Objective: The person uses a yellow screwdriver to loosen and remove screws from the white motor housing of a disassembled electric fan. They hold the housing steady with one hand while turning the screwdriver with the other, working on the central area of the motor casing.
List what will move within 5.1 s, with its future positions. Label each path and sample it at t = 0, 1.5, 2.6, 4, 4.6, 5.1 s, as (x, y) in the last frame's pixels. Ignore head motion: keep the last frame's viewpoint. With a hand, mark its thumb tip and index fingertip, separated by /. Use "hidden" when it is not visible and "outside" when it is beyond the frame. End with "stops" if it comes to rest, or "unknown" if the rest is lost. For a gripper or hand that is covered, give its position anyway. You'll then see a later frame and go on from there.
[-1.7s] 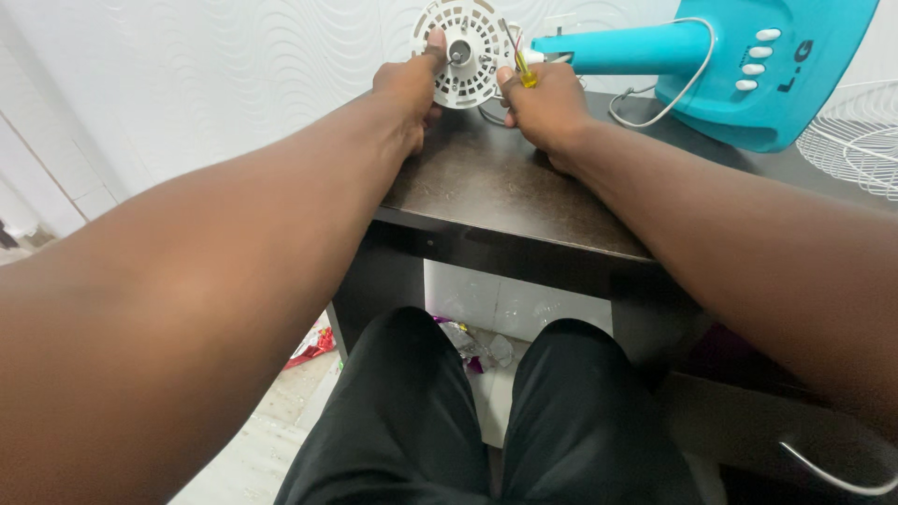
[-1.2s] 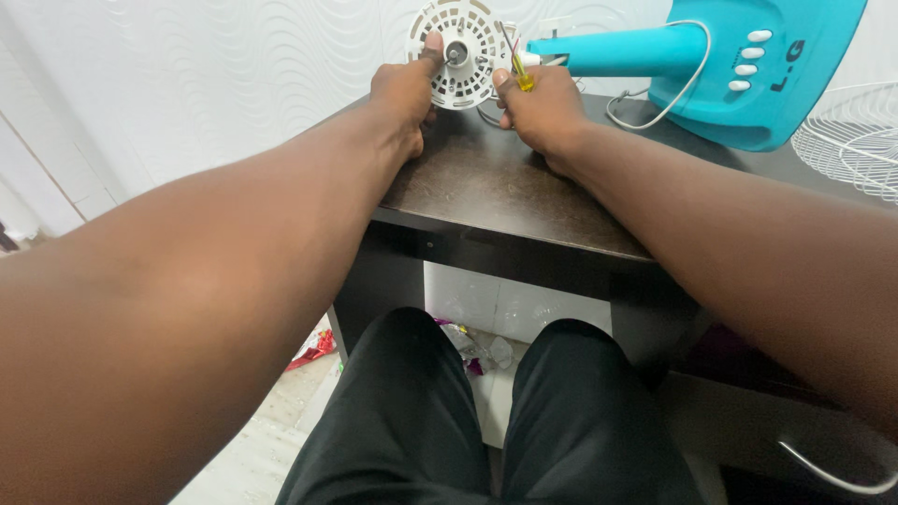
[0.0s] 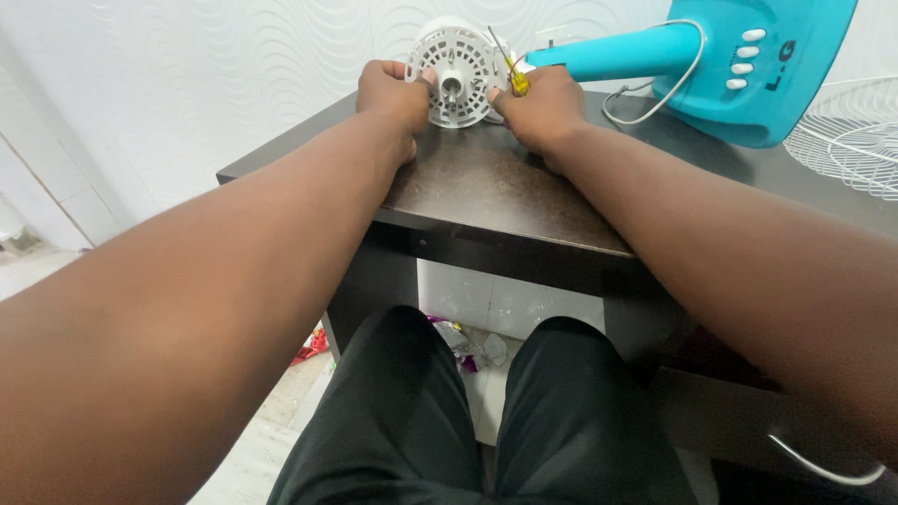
yellow screwdriver: (512, 72) (511, 80) (550, 39) (459, 96) stops
left hand: (431, 72)/(407, 76) (435, 78)/(412, 75) (441, 76)/(419, 70) (437, 71)/(421, 53) (430, 70)/(416, 64) (449, 74)/(439, 79)
right hand: (490, 95)/(505, 112) (487, 91)/(511, 119) (514, 34)/(557, 41) (473, 89)/(477, 80) stops

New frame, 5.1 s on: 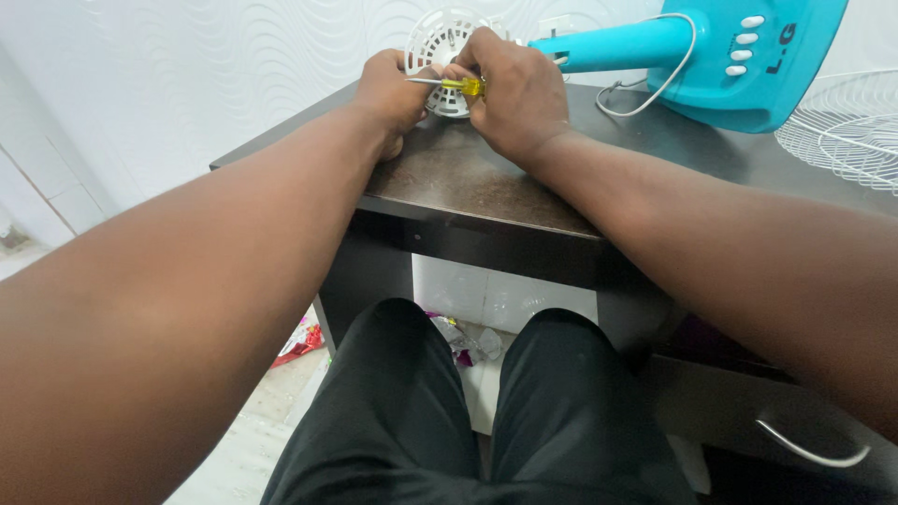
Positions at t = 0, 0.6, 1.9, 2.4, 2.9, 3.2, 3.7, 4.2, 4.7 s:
yellow screwdriver: (452, 84) (451, 80) (482, 60) (492, 77) (502, 98) (493, 133) (492, 133) (493, 134) (523, 116)
left hand: (442, 66)/(432, 71) (436, 68)/(414, 69) (441, 67)/(433, 71) (437, 71)/(431, 74) (432, 71)/(424, 71) (434, 70)/(425, 70) (437, 75)/(429, 73) (439, 90)/(426, 76) (436, 96)/(424, 81)
right hand: (468, 82)/(472, 68) (467, 82)/(469, 60) (457, 62)/(474, 56) (482, 100)/(500, 106) (485, 106)/(494, 118) (481, 135)/(490, 123) (482, 129)/(493, 130) (484, 129)/(495, 130) (520, 102)/(514, 111)

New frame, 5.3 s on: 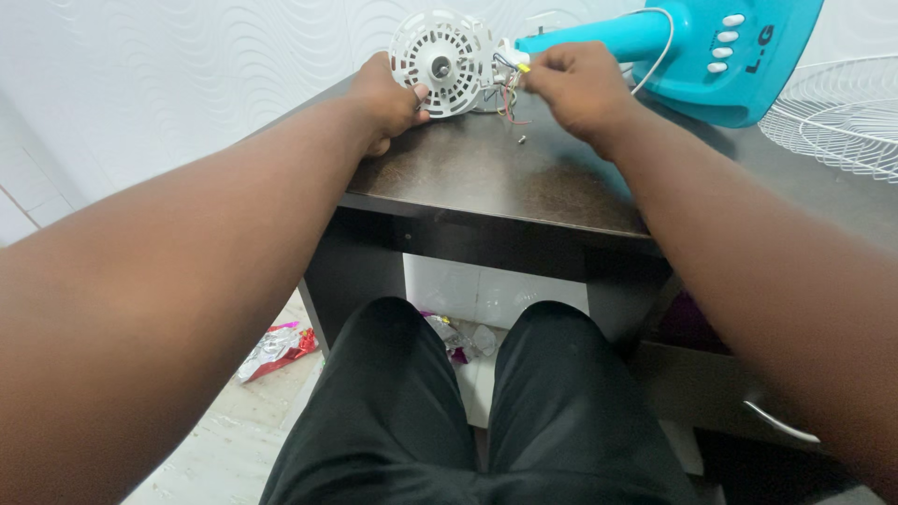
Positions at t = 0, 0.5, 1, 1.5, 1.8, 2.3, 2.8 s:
yellow screwdriver: (526, 69) (500, 68) (505, 66) (512, 68) (515, 66) (511, 61) (487, 69)
right hand: (523, 78)/(524, 87) (488, 79)/(498, 60) (501, 83)/(502, 62) (524, 82)/(504, 63) (532, 71)/(509, 59) (536, 72)/(510, 59) (479, 81)/(487, 61)

